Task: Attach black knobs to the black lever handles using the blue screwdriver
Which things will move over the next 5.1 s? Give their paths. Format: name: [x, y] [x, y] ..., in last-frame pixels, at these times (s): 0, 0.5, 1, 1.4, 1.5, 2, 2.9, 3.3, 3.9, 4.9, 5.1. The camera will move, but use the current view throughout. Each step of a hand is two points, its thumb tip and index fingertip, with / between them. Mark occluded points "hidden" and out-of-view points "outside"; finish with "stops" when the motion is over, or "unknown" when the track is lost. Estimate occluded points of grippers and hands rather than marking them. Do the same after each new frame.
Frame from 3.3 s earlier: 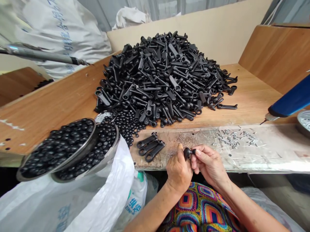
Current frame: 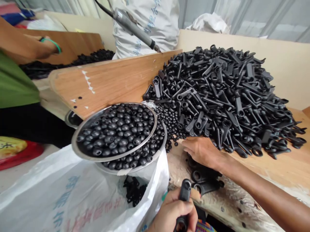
black lever handle: [184, 201] [179, 201] [225, 206] [266, 229] [267, 229] outside [226, 211] [214, 188] [214, 204] stops
black round knob: hidden [178, 144] [257, 215] outside outside outside hidden hidden [229, 195] stops
left hand: [190, 204]/[197, 197] [187, 200]/[192, 195] [236, 217]/[238, 217] outside outside/[274, 224] outside/[282, 222] [236, 223]/[219, 168] [216, 195]/[208, 160] [227, 200]/[217, 165] [237, 207]/[216, 158] [236, 205]/[217, 158]
right hand: [188, 148]/[186, 150] [182, 148]/[179, 150] [269, 231]/[256, 213] outside outside outside [239, 211]/[237, 213] [228, 196]/[225, 195] [303, 224]/[287, 221] [272, 194]/[262, 193] [249, 170]/[246, 169]

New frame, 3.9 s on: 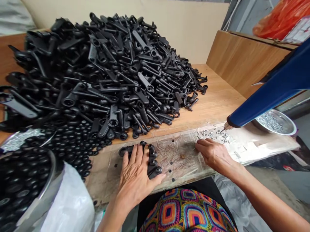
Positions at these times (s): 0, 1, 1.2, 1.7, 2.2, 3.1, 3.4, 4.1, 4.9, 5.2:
left hand: [162, 172]/[148, 149] [164, 175]/[144, 143] [164, 174]/[144, 144] [163, 173]/[144, 144] [163, 174]/[144, 144] [159, 175]/[144, 147] [160, 176]/[145, 148] [163, 178]/[145, 147] stops
right hand: [206, 149]/[201, 153] [181, 146]/[177, 150] [158, 142]/[157, 142] [150, 145]/[146, 146] [160, 164]/[153, 168] [169, 164]/[167, 165] [199, 151]/[196, 156] [158, 157]/[153, 154] [154, 160]/[146, 162] [152, 160]/[144, 161]

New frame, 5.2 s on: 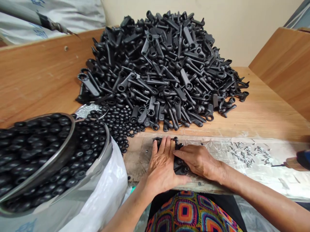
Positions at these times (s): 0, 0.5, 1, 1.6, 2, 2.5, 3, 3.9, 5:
left hand: [189, 179]/[174, 143] [189, 178]/[174, 143] [185, 174]/[174, 143] [189, 178]/[175, 142] stops
right hand: [183, 157]/[175, 155] [182, 159]/[174, 158] [246, 156]/[234, 154] [233, 150]/[230, 153] [196, 140]/[194, 141] [177, 135]/[174, 135] [205, 138]/[199, 139] [219, 159]/[214, 163] [186, 163]/[178, 164]

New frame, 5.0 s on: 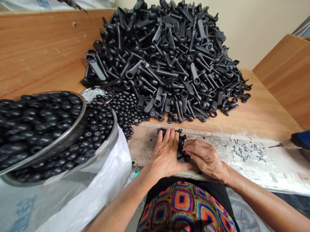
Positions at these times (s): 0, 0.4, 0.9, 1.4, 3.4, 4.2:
blue electric screwdriver: [301, 140] [301, 140] [301, 140] [301, 140] outside [222, 84]
right hand: [191, 152]/[183, 152] [182, 153]/[185, 158] [181, 153]/[184, 159] [219, 153]/[212, 153] [309, 122]/outside [226, 108]/[224, 97]

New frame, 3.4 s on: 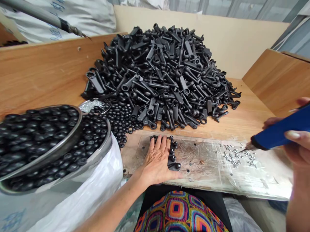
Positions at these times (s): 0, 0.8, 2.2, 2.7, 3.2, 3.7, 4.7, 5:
blue electric screwdriver: [286, 130] [222, 105] [219, 113] [212, 101] [212, 101] [213, 98] [220, 125] [230, 105]
right hand: [277, 128]/[297, 108] [198, 117]/[199, 107] [172, 138]/[182, 110] [181, 116]/[186, 104] [180, 117]/[185, 105] [179, 116]/[186, 103] [166, 137]/[174, 113] [190, 125]/[195, 116]

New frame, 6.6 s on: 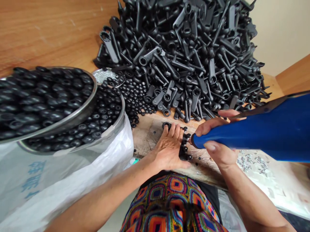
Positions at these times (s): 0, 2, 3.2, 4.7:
blue electric screwdriver: [264, 130] [272, 144] [271, 138] outside
black lever handle: [183, 157] [183, 157] [183, 157] [188, 147]
left hand: [191, 165]/[183, 131] [192, 165]/[183, 131] [191, 165]/[183, 131] [179, 141]/[191, 124]
right hand: [204, 144]/[213, 129] [204, 158]/[207, 143] [239, 164]/[237, 120] outside

